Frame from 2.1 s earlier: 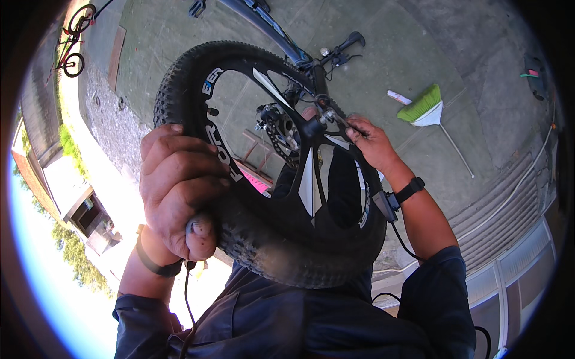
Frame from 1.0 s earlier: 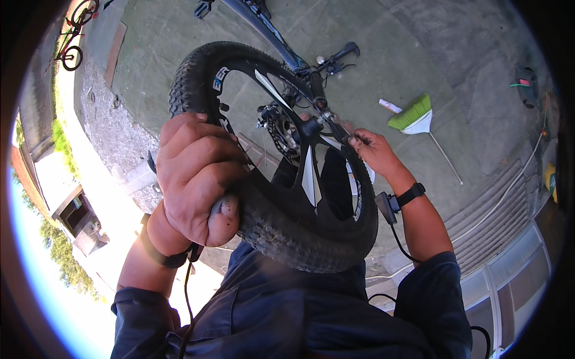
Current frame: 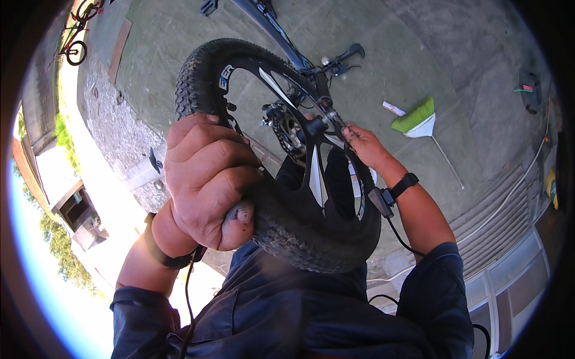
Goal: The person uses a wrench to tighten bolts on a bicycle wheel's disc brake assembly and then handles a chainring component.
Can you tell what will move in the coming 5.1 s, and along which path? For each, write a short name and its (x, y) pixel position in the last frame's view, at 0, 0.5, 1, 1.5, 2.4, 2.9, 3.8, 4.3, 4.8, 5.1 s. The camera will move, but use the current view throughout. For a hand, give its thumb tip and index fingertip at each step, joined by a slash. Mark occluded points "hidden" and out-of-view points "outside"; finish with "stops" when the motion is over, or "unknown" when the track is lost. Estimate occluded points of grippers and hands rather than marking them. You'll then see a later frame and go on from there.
black bicycle front wheel with knobby tire: (280, 154) (283, 149) (285, 143) (291, 145) (285, 153) (285, 153) (288, 146) (288, 142) stops
left hand: (254, 203)/(248, 175) (272, 211)/(268, 188) (288, 218)/(279, 198) (280, 217)/(279, 196) (279, 226)/(275, 198) (278, 225)/(275, 199) (293, 226)/(288, 206) (299, 229)/(300, 210) stops
right hand: (343, 131)/(344, 143) (343, 128)/(347, 143) (346, 129)/(348, 144) (345, 131)/(347, 146) (354, 130)/(351, 127) (346, 134)/(347, 141) stops

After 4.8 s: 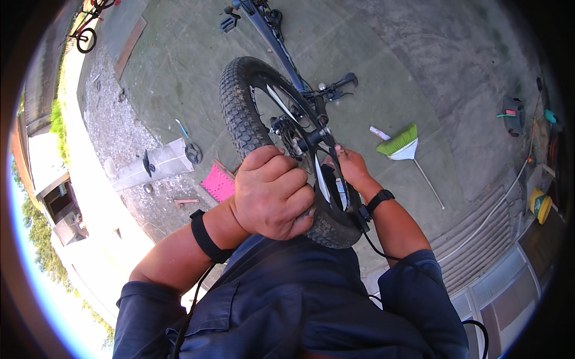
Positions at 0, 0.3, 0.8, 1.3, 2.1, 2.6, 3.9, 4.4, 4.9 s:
black bicycle front wheel with knobby tire: (290, 148) (291, 147) (293, 147) (292, 148) (283, 138) (280, 145) (301, 146) stops
small steel wrench: (333, 145) (334, 145) (333, 146) (335, 147) (341, 146) (382, 166) (378, 203) (395, 224) (388, 251)
left hand: (303, 209)/(305, 192) (303, 210)/(306, 192) (306, 211)/(308, 194) (307, 212)/(309, 197) (309, 201)/(303, 192) (305, 186)/(298, 177) (245, 155)/(239, 151) (255, 178)/(247, 172) (277, 192)/(271, 182)
right hand: (337, 146)/(336, 160) (337, 146)/(337, 160) (337, 148)/(340, 158) (338, 147)/(338, 160) (343, 147)/(343, 159) (376, 178)/(378, 188) (360, 220)/(365, 210) (389, 233)/(383, 230) (385, 256)/(390, 249)

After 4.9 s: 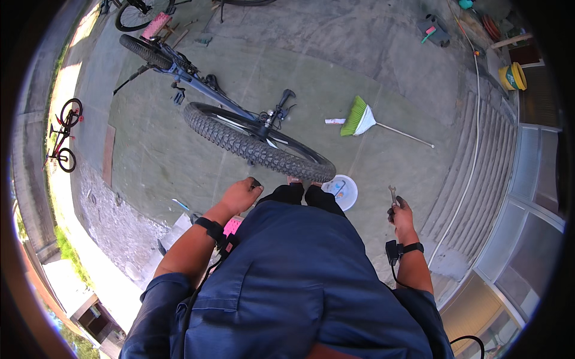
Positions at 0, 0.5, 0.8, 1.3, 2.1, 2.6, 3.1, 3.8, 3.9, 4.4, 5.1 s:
small steel wrench: (394, 197) (398, 162) (399, 140) (425, 122) hidden hidden hidden hidden hidden hidden hidden
left hand: (260, 188)/(254, 186) (269, 194)/(264, 193) (286, 207)/(277, 208) (359, 176)/(344, 180) (341, 85)/(334, 93) (308, 55)/(307, 66) (322, 48)/(327, 58) (281, 61)/(289, 65) (277, 56)/(285, 60) (292, 34)/(300, 37) (392, 66)/(392, 67)
right hand: (393, 203)/(395, 197) (406, 174)/(400, 170) (409, 146)/(403, 145) (428, 123)/(425, 124) (439, 80)/(437, 83) outside outside (206, 34)/(203, 41) (206, 35)/(204, 42) (202, 32)/(200, 37) (268, 63)/(262, 71)

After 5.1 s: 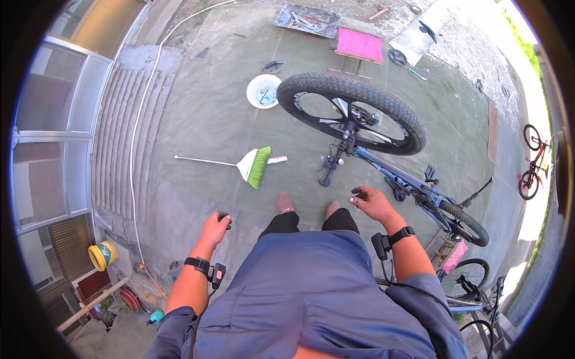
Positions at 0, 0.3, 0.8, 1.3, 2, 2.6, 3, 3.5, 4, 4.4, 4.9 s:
left hand: (230, 217)/(230, 218) (227, 198)/(226, 200) (187, 143)/(188, 147) (163, 74)/(165, 78) (199, 11)/(199, 15) outside outside outside outside outside outside
right hand: (352, 201)/(356, 194) (350, 182)/(355, 177) (331, 170)/(337, 172) (268, 150)/(272, 157) (274, 76)/(277, 82) outside outside outside outside outside (415, 23)/(418, 32)

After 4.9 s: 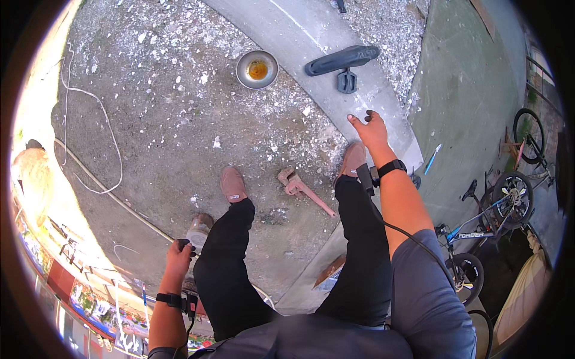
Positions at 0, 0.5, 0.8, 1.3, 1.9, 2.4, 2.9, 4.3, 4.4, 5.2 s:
loose black bicycle pedal: (347, 82) (350, 91) (411, 121) (533, 256) (494, 323) (503, 290) (497, 250) (454, 274) (453, 271) (447, 246)
left hand: (188, 244)/(189, 243) (189, 250)/(188, 248) (206, 252)/(203, 248) (465, 259)/(451, 253) (507, 327)/(494, 299) (510, 294)/(505, 279) (503, 250)/(500, 243) (456, 274)/(457, 269) (455, 271)/(457, 266) (448, 247)/(446, 245)
right hand: (350, 118)/(370, 113) (340, 102)/(359, 98) (396, 132)/(388, 125) (514, 272)/(510, 224) outside/(505, 299) (465, 307)/(471, 281) (430, 287)/(424, 279) (388, 291)/(383, 283) (390, 287)/(384, 280) (410, 249)/(407, 247)

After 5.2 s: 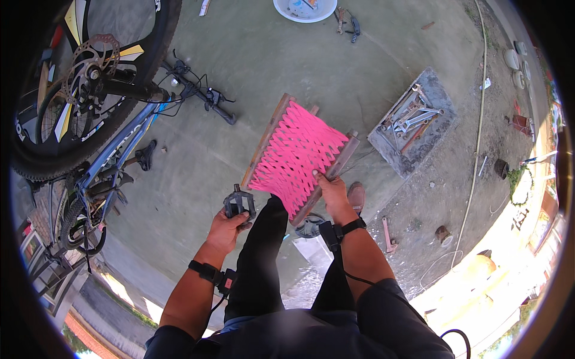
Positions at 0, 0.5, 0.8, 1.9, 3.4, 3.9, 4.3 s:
loose black bicycle pedal: (239, 205) (188, 187) (183, 205) (139, 218) (176, 201) (169, 232) (165, 252)
folding stool with bright pink woven seat: (296, 160) (248, 214) (238, 228) (188, 233) (259, 197) (206, 252) (208, 292)
left hand: (243, 212)/(242, 205) (197, 197)/(198, 188) (192, 215)/(198, 205) (144, 223)/(142, 222) (180, 205)/(180, 207) (173, 241)/(169, 239) (174, 262)/(166, 262)
right hand: (317, 176)/(321, 176) (282, 231)/(283, 222) (269, 239)/(270, 233) (367, 119)/(364, 118) (342, 37)/(345, 43) outside unknown

